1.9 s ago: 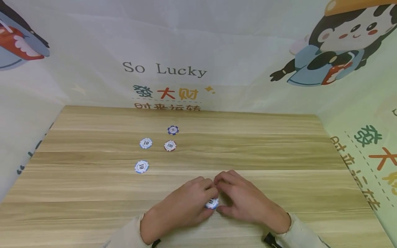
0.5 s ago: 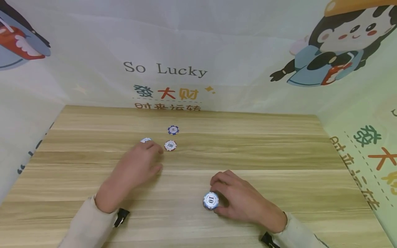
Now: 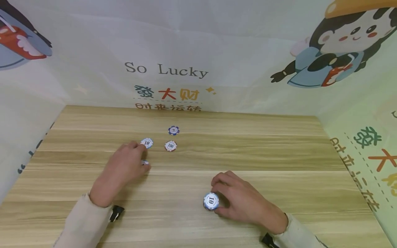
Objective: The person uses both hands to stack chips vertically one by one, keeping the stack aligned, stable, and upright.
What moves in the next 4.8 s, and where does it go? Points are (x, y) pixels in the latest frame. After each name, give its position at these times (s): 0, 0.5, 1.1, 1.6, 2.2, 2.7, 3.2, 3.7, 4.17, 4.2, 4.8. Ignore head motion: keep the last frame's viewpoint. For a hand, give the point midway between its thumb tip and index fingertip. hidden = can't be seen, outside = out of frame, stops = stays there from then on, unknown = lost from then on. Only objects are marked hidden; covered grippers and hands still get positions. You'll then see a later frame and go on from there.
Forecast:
light blue and white 10 poker chip: (144, 164) (146, 163) (151, 164) (166, 167) (189, 182) (207, 199) (212, 201) stops
left hand: (147, 158) (147, 160) (154, 162) (166, 166) (189, 178) (204, 193) (209, 196) (209, 197) (209, 197) (210, 197) (200, 180)

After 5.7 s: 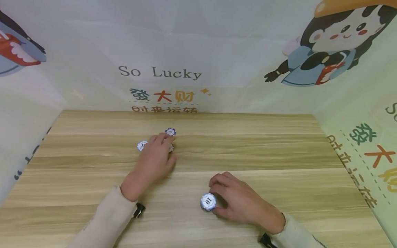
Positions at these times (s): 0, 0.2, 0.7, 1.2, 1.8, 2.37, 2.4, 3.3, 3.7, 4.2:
red and white 100 poker chip: (171, 148) (171, 148) (169, 149) (172, 154) (171, 156) (178, 168) (179, 168) (199, 192) (207, 199) (210, 200)
left hand: (171, 144) (169, 144) (169, 149) (169, 153) (169, 153) (177, 164) (177, 165) (197, 187) (203, 192) (205, 195)

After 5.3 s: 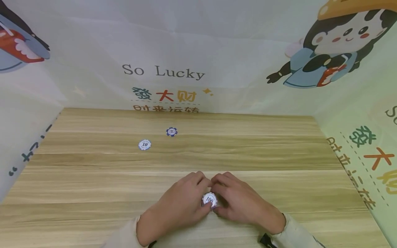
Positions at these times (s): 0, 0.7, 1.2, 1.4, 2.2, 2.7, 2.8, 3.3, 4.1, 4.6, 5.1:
light blue and white 10 poker chip: (145, 145) (145, 145) (145, 145) (145, 145) (149, 148) (150, 151) (151, 152) (160, 157) (190, 182) (205, 198) (212, 200)
left hand: (205, 190) (173, 152) (150, 139) (147, 139) (152, 146) (151, 149) (151, 150) (159, 155) (188, 177) (201, 190) (207, 193)

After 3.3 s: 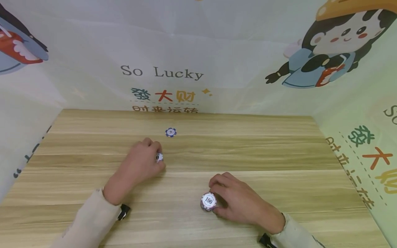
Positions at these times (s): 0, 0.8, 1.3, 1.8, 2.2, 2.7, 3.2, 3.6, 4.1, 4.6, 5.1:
light blue and white 10 poker chip: (159, 158) (189, 182) (204, 198) (211, 201) stops
left hand: (158, 155) (187, 178) (201, 190) (206, 193) (207, 194) (208, 194) (199, 176) (187, 157) (175, 140) (172, 140) (169, 146)

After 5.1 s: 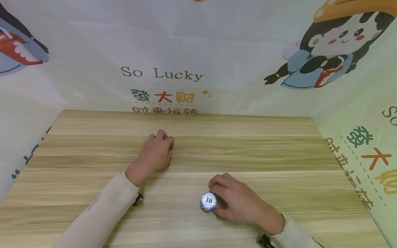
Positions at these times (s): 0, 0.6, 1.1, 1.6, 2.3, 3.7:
dark blue and white poker chip: hidden hidden (188, 171) (201, 192) (211, 202) (210, 201)
left hand: (168, 147) (170, 150) (186, 167) (199, 186) (207, 197) (208, 196)

